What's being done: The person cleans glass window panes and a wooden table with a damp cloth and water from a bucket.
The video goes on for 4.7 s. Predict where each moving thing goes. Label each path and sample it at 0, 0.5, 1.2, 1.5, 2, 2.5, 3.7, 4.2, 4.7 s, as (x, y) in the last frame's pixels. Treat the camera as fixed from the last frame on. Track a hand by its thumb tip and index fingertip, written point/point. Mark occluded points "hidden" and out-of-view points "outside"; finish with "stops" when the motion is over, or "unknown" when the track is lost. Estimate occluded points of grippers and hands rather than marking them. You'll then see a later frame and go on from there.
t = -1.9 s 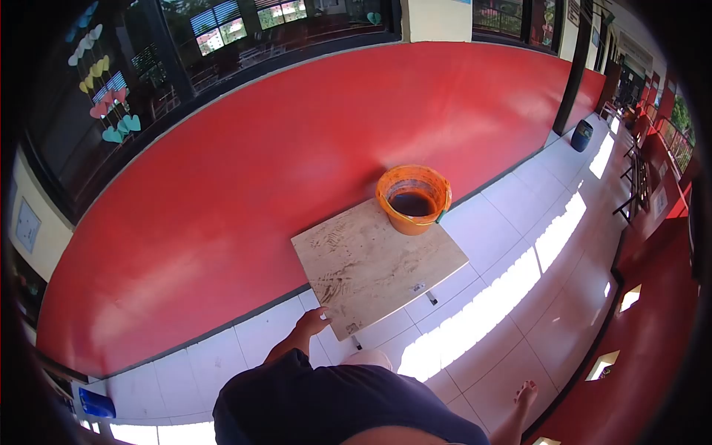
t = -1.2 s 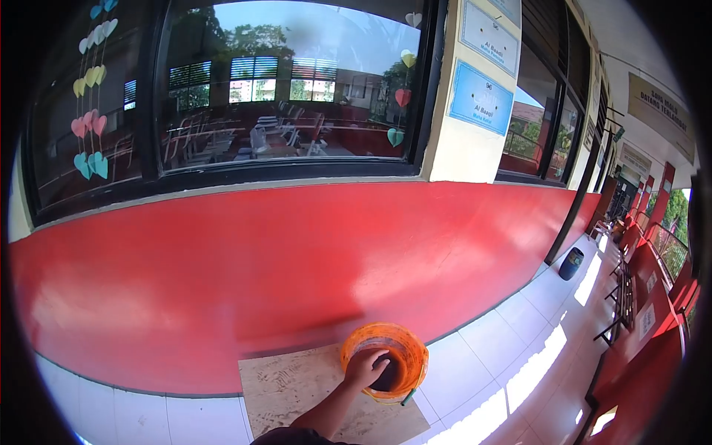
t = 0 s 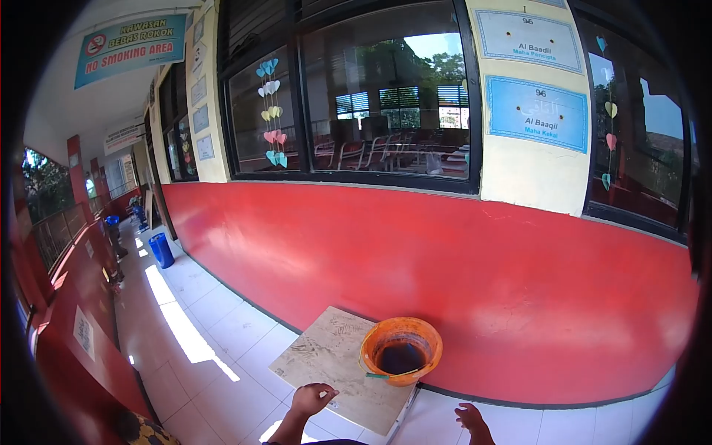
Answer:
left hand: (339, 394)/(333, 393) (301, 400)/(302, 394) (270, 434)/(273, 426) outside/(258, 439) outside/(264, 444) (248, 409)/(242, 414) (308, 366)/(309, 361) (314, 365)/(316, 361) (337, 358)/(345, 347)
right hand: (457, 413)/(461, 409) outside outside outside outside (393, 377)/(395, 373) (406, 358)/(407, 360) (410, 356)/(413, 356) (398, 341)/(397, 339)

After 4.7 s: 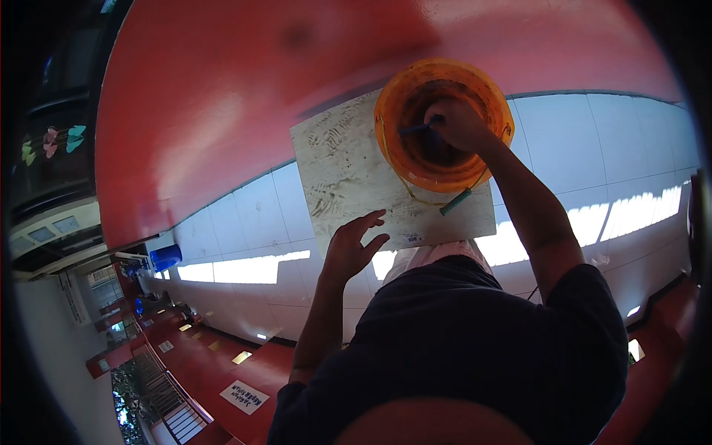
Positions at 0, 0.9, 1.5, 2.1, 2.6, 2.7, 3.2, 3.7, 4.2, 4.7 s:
blue cleaning cloth: (424, 133) (428, 115) (453, 117) (457, 137) (448, 114) (449, 113) (428, 115) (440, 139) (445, 130) (441, 108)
left hand: (389, 238)/(380, 207) (393, 95)/(407, 81) (448, 137)/(437, 127) (414, 138)/(423, 123) (461, 159)/(417, 95) (461, 155)/(423, 100) (429, 121)/(432, 129) (438, 146)/(434, 151) (433, 148)/(423, 119) (442, 125)/(424, 95)
right hand: (435, 124)/(428, 120) (466, 139)/(469, 134) (459, 125)/(442, 121) (494, 119)/(442, 119) (466, 88)/(442, 89) (473, 85)/(448, 85) (467, 121)/(487, 94) (460, 122)/(454, 101) (466, 143)/(465, 129) (450, 122)/(449, 107)

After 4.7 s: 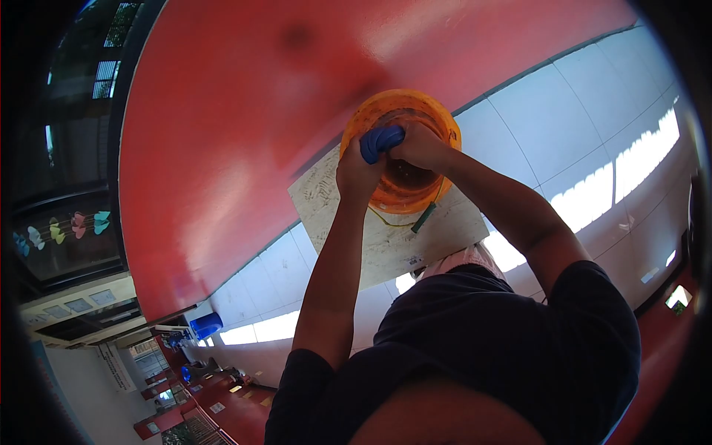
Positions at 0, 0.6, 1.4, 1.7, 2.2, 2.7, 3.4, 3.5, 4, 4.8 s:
blue cleaning cloth: (380, 141) (378, 146) (380, 151) (381, 154) (353, 140) (340, 361) (315, 396) (312, 391) (266, 355) (222, 301)
left hand: (387, 155)/(364, 135) (376, 156)/(361, 143) (376, 161)/(365, 145) (379, 163)/(368, 148) (338, 176)/(317, 159) (348, 369)/(346, 359) (330, 404)/(324, 393) (322, 394)/(321, 385) (266, 362)/(266, 356) (235, 311)/(224, 299)
right hand: (389, 151)/(388, 138) (382, 158)/(385, 157) (378, 165)/(383, 164) (379, 169)/(386, 165) (394, 148)/(390, 117) (410, 256)/(410, 243) (307, 400)/(310, 388) (304, 395)/(305, 385) (258, 346)/(250, 336) (215, 305)/(217, 291)

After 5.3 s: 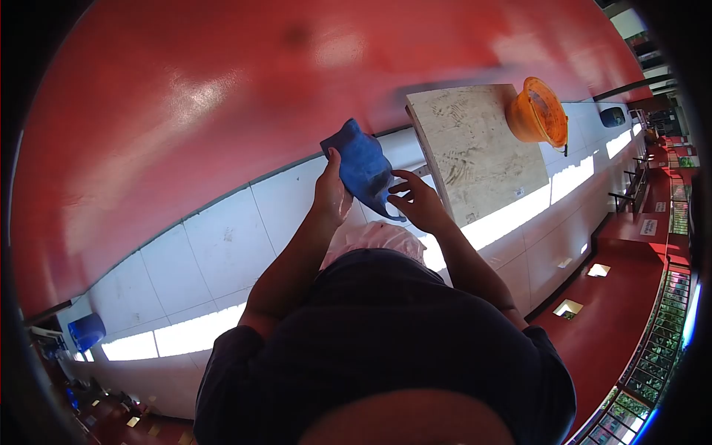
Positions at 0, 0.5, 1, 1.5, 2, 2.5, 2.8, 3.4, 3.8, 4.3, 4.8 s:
blue cleaning cloth: (363, 167) (391, 136) (428, 127) (446, 99) (466, 154) (469, 119) (494, 96) (517, 101) (505, 104) (480, 139) (509, 112)
left hand: (329, 146)/(356, 144) (389, 81)/(398, 94) (403, 101)/(405, 79) (443, 128)/(449, 120) (464, 113)/(469, 126) (432, 38)/(435, 51) outside outside (449, 4)/(450, 3) (443, 36)/(445, 39) (498, 120)/(510, 107)
right hand: (390, 200)/(393, 174) (420, 148)/(418, 130) (440, 130)/(444, 127) (457, 124)/(454, 117) (486, 137)/(476, 136) (544, 176)/(536, 168) (586, 196)/(581, 185) (598, 191)/(593, 181) (587, 209)/(583, 201) (562, 209)/(556, 207) (507, 132)/(501, 120)

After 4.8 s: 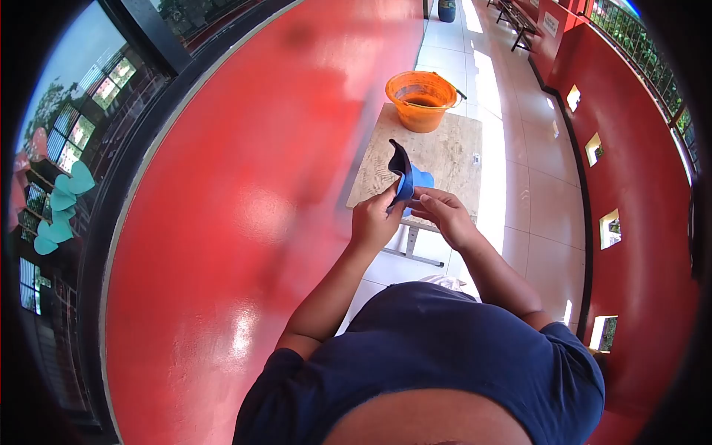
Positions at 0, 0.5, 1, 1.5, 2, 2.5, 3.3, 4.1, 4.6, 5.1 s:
blue cleaning cloth: (405, 181) (410, 236) (460, 211) (483, 206) (466, 238) (438, 199) (400, 264) (503, 249) (488, 208) (485, 197)
left hand: (405, 197)/(402, 178) (397, 189)/(409, 194) (434, 196)/(431, 188) (466, 201)/(467, 202) (437, 210)/(438, 213) (387, 191)/(388, 184) (365, 245)/(375, 239) (375, 348)/(367, 355) (391, 349)/(386, 359) (311, 183)/(306, 186)
right hand: (419, 199)/(408, 191) (429, 244)/(423, 220) (486, 228)/(477, 224) (507, 192)/(492, 194) (489, 216)/(479, 221) (485, 180)/(480, 171) (436, 252)/(417, 245) (508, 246)/(503, 256) (492, 206)/(486, 214) (480, 192)/(476, 204)

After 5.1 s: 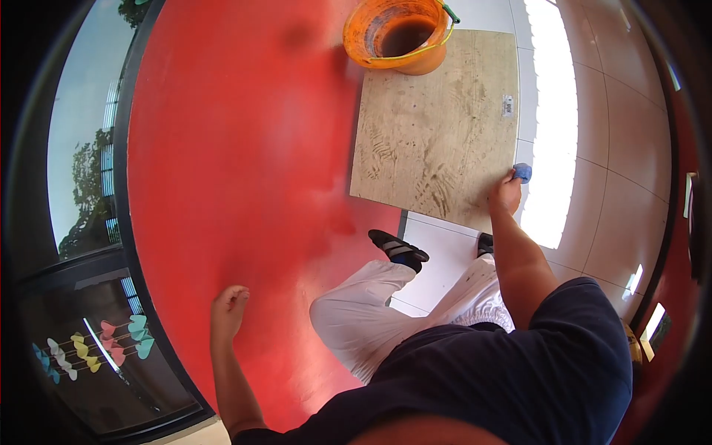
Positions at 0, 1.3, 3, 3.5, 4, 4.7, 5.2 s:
blue cleaning cloth: (522, 172) (520, 169) (523, 173) (522, 176) (533, 156) (527, 72) (527, 72)
left hand: (247, 293)/(247, 292) (85, 256)/(79, 252) (95, 198)/(89, 209) (100, 193)/(94, 203) (79, 143)/(74, 155) (188, 41)/(184, 22) (190, 33)/(185, 21)
right hand: (512, 169)/(510, 181) (510, 170)/(514, 178) (510, 175)/(512, 183) (510, 181)/(512, 188) (540, 154)/(544, 163) (518, 68)/(525, 82) (519, 71)/(525, 83)

